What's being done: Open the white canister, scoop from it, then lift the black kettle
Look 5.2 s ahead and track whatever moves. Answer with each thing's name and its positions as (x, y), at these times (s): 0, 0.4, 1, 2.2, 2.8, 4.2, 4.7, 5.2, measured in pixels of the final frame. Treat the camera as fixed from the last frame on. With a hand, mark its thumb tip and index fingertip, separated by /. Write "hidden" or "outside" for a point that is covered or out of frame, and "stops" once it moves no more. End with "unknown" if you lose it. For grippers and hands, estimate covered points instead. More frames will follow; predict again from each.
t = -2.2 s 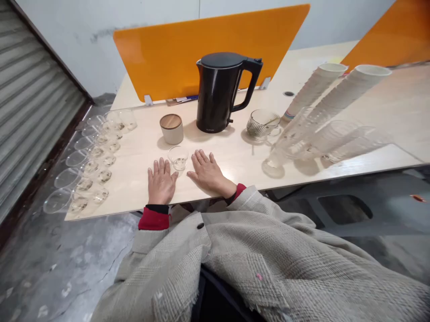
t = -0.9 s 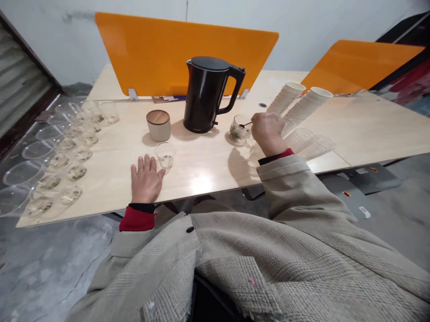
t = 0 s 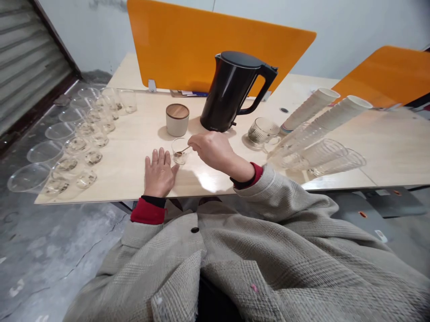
long gold spoon: (187, 148) (190, 145) hidden (266, 128) stops

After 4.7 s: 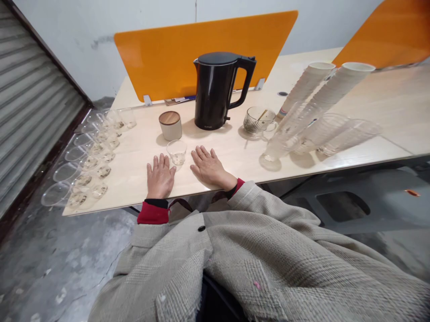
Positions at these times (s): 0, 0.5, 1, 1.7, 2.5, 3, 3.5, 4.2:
clear plastic cup: (177, 153) (177, 153) (177, 153) (136, 132) (130, 128) (130, 129) (128, 125) (128, 125)
left hand: (173, 167)/(167, 157) (173, 167)/(167, 156) (161, 173)/(154, 163) (159, 177)/(152, 170) (160, 178)/(153, 171) (160, 178)/(153, 171) (158, 176)/(151, 169) (157, 173)/(151, 166)

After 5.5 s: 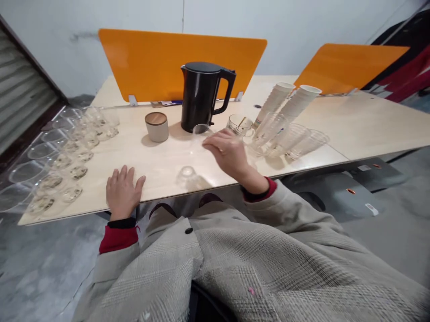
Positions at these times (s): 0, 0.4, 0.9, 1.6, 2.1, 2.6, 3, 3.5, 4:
clear plastic cup: (202, 140) (160, 153) stops
white canister: (157, 131) (157, 131) (157, 131) (157, 132) (161, 131) (188, 155) (161, 180) stops
round wooden lid: (156, 118) (156, 118) (156, 118) (155, 119) (161, 119) (190, 142) (165, 171) (164, 169) (166, 166)
left hand: (141, 177)/(133, 169) (142, 178)/(135, 169) (142, 178)/(135, 169) (141, 178)/(134, 170) (142, 178)/(135, 170) (143, 177)/(133, 166) (170, 187)/(155, 164) (173, 185)/(156, 163) (174, 186)/(156, 164)
right hand: (205, 142)/(201, 148) (164, 154)/(164, 160) (166, 155)/(160, 150) (151, 129)/(155, 110) (156, 127)/(160, 111) (181, 154)/(185, 126) (159, 184)/(160, 157) (154, 181)/(159, 157) (156, 173)/(159, 154)

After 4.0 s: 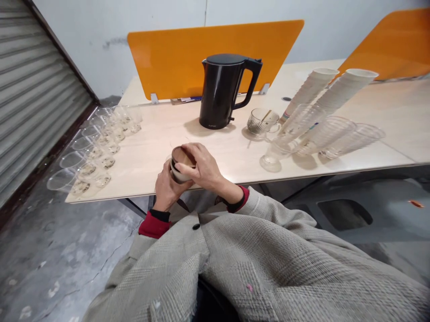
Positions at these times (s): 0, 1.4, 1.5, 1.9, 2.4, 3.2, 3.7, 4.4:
long gold spoon: (265, 117) (262, 117) (267, 113) (232, 134) (193, 160) (200, 149) (199, 151) (202, 136)
white canister: (179, 173) (183, 168) (184, 168) stops
round wooden lid: (183, 158) (224, 150) stops
right hand: (174, 165)/(177, 147) (270, 109)/(266, 112) (276, 105)/(270, 109) (265, 118)/(256, 127) (197, 155)/(196, 163) (208, 136)/(210, 147) (210, 134)/(212, 145) (223, 115)/(221, 128)

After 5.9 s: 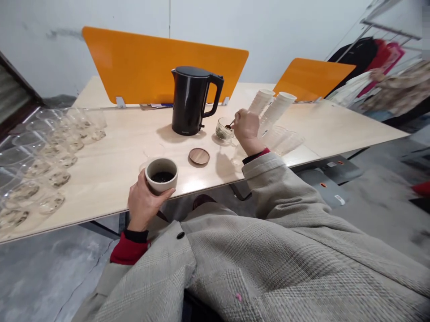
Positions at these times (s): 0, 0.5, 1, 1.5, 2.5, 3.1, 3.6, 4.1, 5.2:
white canister: (161, 177) (162, 177) (162, 177) (162, 177) (155, 184) (154, 181) (122, 135) (150, 130) (149, 127)
round wooden lid: (199, 157) (199, 157) (199, 157) (198, 156) (155, 177) (158, 173) (114, 121) (147, 119) (147, 116)
left hand: (170, 187)/(147, 168) (170, 187)/(147, 168) (170, 187)/(147, 168) (170, 188)/(147, 168) (172, 188)/(148, 167) (171, 188)/(148, 165) (130, 141)/(108, 124) (153, 135)/(142, 120) (153, 134)/(147, 117)

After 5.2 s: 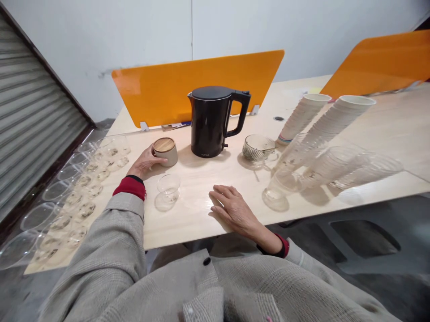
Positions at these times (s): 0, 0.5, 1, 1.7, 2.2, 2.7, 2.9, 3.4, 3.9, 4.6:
left hand: (170, 161)/(165, 141) (154, 156)/(147, 141) (164, 193)/(161, 180) (161, 211)/(156, 200) (241, 241)/(247, 229) (226, 219)/(224, 207) (224, 219)/(223, 207) (224, 221)/(225, 210) (224, 224)/(225, 213) (224, 224)/(228, 216)
right hand: (212, 205)/(208, 197) (211, 204)/(208, 199) (220, 202)/(214, 193) (320, 200)/(322, 173) (279, 185)/(299, 162) (283, 161)/(296, 141) (276, 148)/(272, 141) (275, 146)/(268, 143) (250, 159)/(247, 146) (241, 105)/(254, 105)

